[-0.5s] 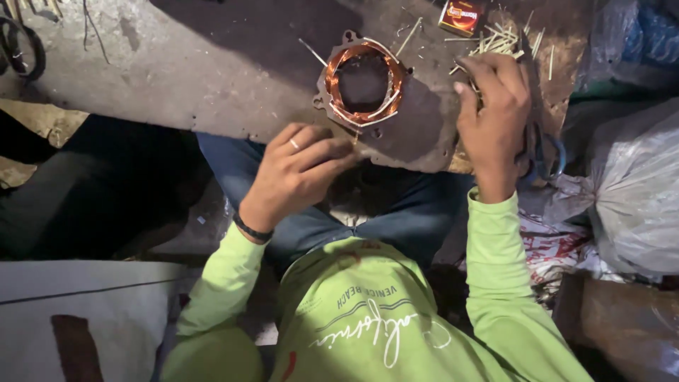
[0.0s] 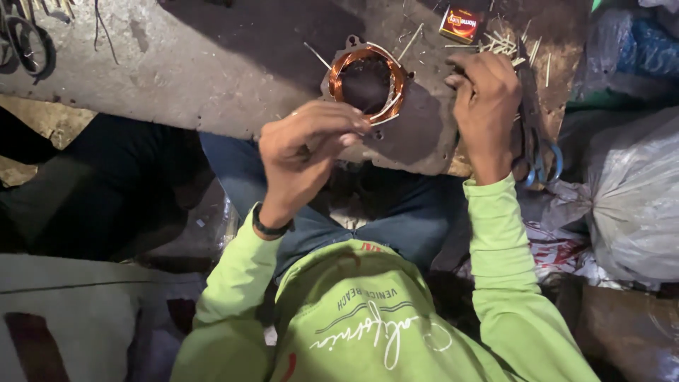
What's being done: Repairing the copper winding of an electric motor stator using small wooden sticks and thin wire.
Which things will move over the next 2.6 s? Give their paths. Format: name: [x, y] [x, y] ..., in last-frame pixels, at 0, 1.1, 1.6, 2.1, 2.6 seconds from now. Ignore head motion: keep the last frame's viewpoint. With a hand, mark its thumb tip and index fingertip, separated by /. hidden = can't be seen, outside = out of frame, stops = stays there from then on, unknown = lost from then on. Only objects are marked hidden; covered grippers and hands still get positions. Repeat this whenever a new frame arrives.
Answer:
thin cream stick-like sleeve: hidden [510, 142] [499, 157] [487, 161] [469, 154]
short thin wire: hidden [447, 150] [450, 156] [444, 158] [427, 151]
left hand: [356, 134]/[355, 125] [434, 158]/[430, 145] [436, 161]/[435, 152] [433, 162]/[438, 152] [407, 153]/[398, 136]
right hand: [460, 77]/[454, 64] [490, 127]/[487, 130] [487, 143]/[497, 147] [478, 148]/[489, 148] [464, 142]/[468, 147]

